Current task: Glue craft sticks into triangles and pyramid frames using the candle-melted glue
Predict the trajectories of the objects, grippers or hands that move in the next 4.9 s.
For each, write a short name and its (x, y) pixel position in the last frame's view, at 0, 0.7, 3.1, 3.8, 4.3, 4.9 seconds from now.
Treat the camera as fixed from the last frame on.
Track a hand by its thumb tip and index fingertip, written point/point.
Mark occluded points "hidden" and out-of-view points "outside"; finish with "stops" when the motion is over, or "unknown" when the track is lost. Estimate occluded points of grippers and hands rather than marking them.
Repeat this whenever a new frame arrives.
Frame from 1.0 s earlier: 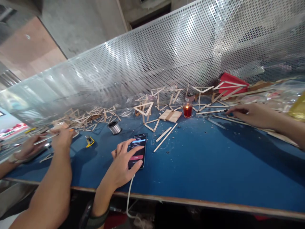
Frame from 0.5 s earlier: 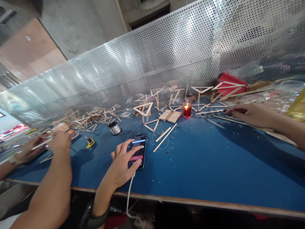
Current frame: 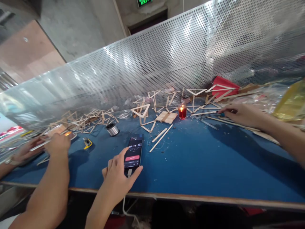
wooden craft stick: hidden hidden hidden (194, 135) (189, 136) (187, 140)
left hand: (138, 164)/(128, 148) (192, 134)/(191, 137) (196, 119)/(197, 120) (196, 126)/(192, 124) (193, 128)/(191, 129) (194, 129)/(191, 128)
right hand: (222, 113)/(216, 115) (243, 109)/(238, 106) (218, 110)/(221, 112) (225, 117)/(227, 111) (228, 113)/(225, 111) (224, 118)/(226, 118)

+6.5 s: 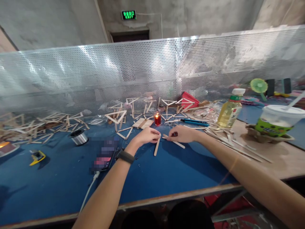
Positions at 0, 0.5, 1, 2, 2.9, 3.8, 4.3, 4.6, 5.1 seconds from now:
translucent glue stick: hidden hidden hidden (175, 130) (165, 125) (160, 104) (160, 111) stops
wooden craft stick: hidden (176, 143) (170, 135) (171, 139) stops
left hand: (162, 137)/(162, 136) (161, 138)/(159, 140) (160, 140)/(161, 139) (162, 136)/(163, 138) (159, 123)/(162, 125) (157, 120)/(149, 113) (156, 124)/(154, 119) (155, 125)/(153, 119) (154, 125)/(152, 119)
right hand: (167, 139)/(174, 143) (168, 146)/(174, 147) (166, 137)/(170, 141) (175, 127)/(179, 129) (168, 127)/(166, 129) (162, 97)/(160, 102) (161, 105)/(159, 110) stops

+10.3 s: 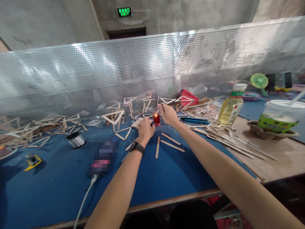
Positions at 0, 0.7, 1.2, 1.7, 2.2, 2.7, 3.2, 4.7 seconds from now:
translucent glue stick: (158, 111) (158, 111) (158, 111) (158, 111) (164, 103) (200, 147) (167, 124) (168, 130)
left hand: (152, 125)/(150, 120) (152, 125)/(150, 120) (152, 125)/(150, 120) (152, 125)/(150, 120) (151, 133)/(153, 130) (150, 135)/(152, 138) (161, 141)/(162, 139) (183, 163)/(183, 150)
right hand: (159, 105)/(158, 109) (159, 105)/(158, 109) (159, 105)/(158, 109) (159, 105)/(158, 109) (171, 92)/(167, 100) (237, 119)/(214, 135) (169, 111)/(169, 121) (168, 122)/(168, 129)

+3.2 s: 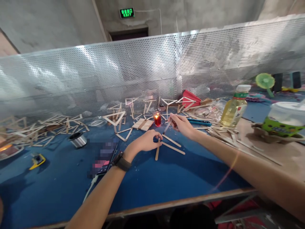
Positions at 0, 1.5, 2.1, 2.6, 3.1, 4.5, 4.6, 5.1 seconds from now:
translucent glue stick: (168, 126) (169, 132) (169, 132) (169, 132) (170, 133) (179, 131) (180, 132) hidden
left hand: (162, 143)/(163, 141) (183, 166)/(183, 153) (183, 166)/(185, 152) (183, 166)/(185, 152) (184, 166)/(186, 153) (161, 147)/(153, 148) (160, 147)/(153, 148) (156, 148)/(153, 148)
right hand: (170, 113)/(170, 123) (169, 124)/(169, 131) (168, 123)/(169, 130) (166, 133)/(170, 137) (168, 134)/(169, 137) (176, 130)/(187, 131) (178, 130)/(187, 131) (170, 141)/(176, 143)

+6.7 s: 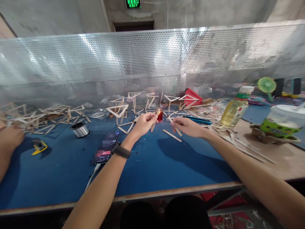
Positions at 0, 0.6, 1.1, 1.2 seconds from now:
wooden craft stick: (155, 121) (160, 124) stops
wooden craft stick: (175, 126) (174, 122) (172, 120) (172, 120)
left hand: (158, 117)/(158, 121) (164, 121)/(164, 123) stops

